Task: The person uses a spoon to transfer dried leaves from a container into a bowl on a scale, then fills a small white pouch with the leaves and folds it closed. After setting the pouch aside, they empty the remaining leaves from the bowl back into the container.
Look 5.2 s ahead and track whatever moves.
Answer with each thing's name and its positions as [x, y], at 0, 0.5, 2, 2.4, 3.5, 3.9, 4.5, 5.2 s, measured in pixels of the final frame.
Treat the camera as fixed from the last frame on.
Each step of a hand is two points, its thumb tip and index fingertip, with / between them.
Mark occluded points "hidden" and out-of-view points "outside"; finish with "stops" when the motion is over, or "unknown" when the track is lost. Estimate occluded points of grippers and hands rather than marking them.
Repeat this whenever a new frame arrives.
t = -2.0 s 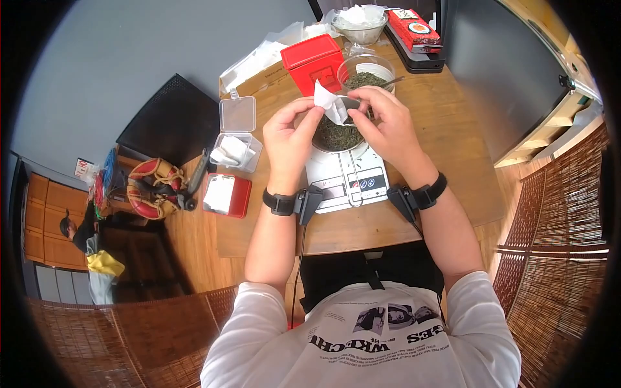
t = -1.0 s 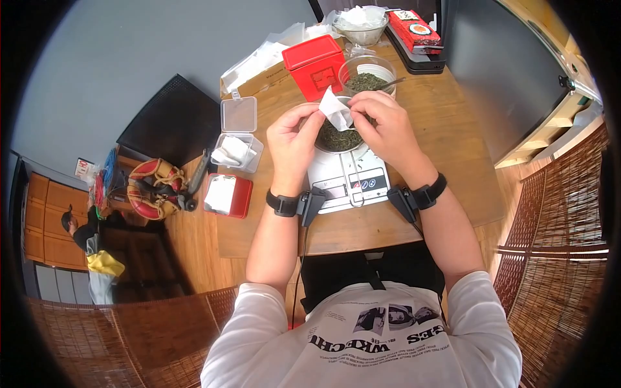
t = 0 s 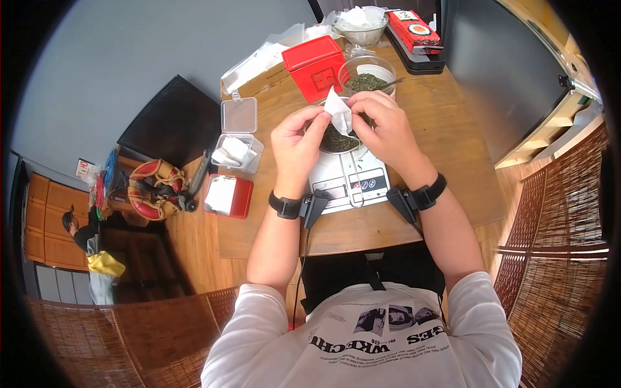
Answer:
left hand: [324, 117]/[325, 109] [324, 117]/[325, 109] [316, 116]/[312, 105] [321, 128]/[322, 116] [328, 120]/[327, 112] [330, 122]/[332, 114] [326, 123]/[329, 112] [326, 120]/[327, 108]
right hand: [357, 115]/[357, 110] [356, 116]/[356, 113] [357, 113]/[353, 96] [352, 113]/[351, 85] [356, 112]/[357, 109] [356, 115]/[357, 111] [357, 115]/[354, 111] [354, 118]/[352, 115]

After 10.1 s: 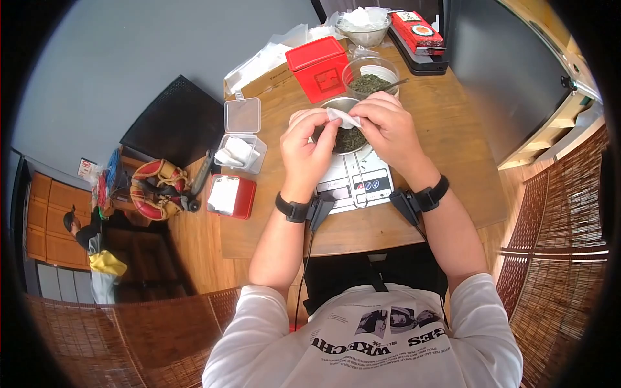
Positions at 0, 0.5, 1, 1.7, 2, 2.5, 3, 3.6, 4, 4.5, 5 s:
small white pouch: [343, 117] [339, 110] [336, 124] [342, 127] [342, 126] [337, 122] [338, 129] [328, 113] [332, 115] stops
left hand: [338, 125]/[332, 121] [334, 126]/[328, 121] [330, 127]/[330, 115] [340, 130]/[340, 123] [340, 130]/[340, 122] [331, 127]/[334, 118] [335, 131]/[337, 121] [324, 120]/[321, 110] [331, 122]/[328, 116] [335, 127]/[334, 115] [335, 126]/[333, 117]

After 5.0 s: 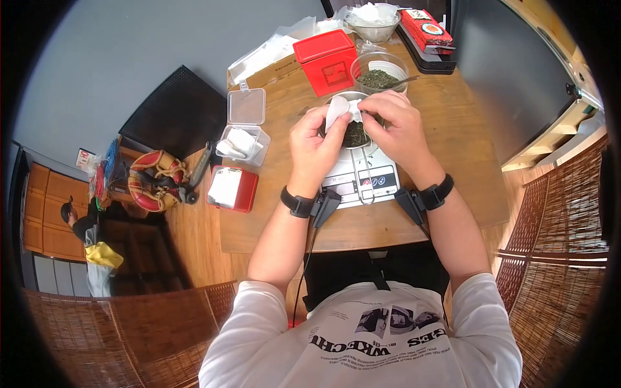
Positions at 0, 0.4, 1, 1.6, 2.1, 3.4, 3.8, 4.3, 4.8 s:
small white pouch: [343, 111] [345, 112] [343, 107] [343, 110] [340, 109] [343, 111] [343, 112] [345, 111] [349, 122]

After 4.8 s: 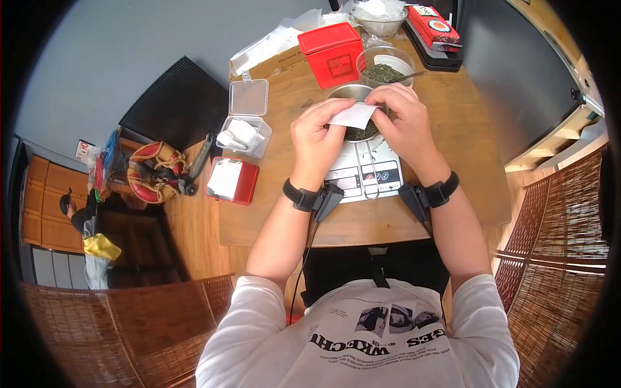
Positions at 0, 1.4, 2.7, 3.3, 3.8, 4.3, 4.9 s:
small white pouch: [354, 115] [247, 148] hidden [222, 169] [223, 167] [225, 177] [225, 177]
left hand: [342, 116]/[349, 103] [243, 169]/[246, 155] [244, 137]/[242, 130] [229, 177]/[224, 177] [249, 173]/[235, 170] [287, 164]/[284, 167] [304, 98]/[303, 116]
right hand: [374, 109]/[374, 103] [372, 108]/[376, 90] [374, 107]/[377, 98] [375, 106]/[377, 99] [378, 105]/[379, 99] [398, 91]/[399, 88] [398, 90]/[407, 107]

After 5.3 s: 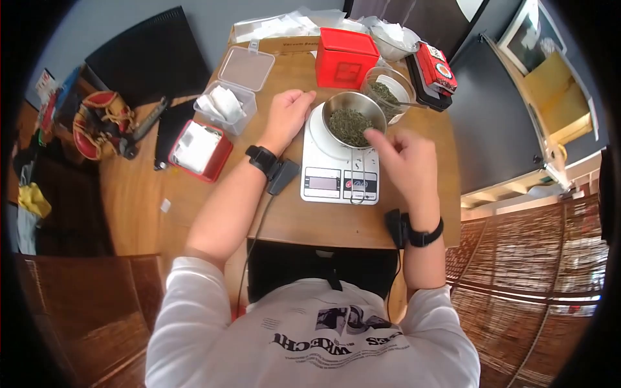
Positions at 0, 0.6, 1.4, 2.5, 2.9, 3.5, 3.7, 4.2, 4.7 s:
steel bowl with wire handle: [353, 120] [353, 118] [426, 70] [396, 74] [352, 118] stops
left hand: [314, 93]/[308, 112] [312, 92]/[310, 108] [314, 92]/[309, 101] [310, 88]/[304, 102] [304, 78]/[300, 104] [324, 98]/[311, 116] stops
right hand: [373, 137]/[392, 154] [367, 164]/[367, 171] [441, 106]/[438, 117] [424, 125]/[417, 131] [378, 157]/[370, 165] [417, 98]/[419, 110] [417, 96]/[417, 100] [427, 104]/[426, 101] [433, 104]/[424, 103]

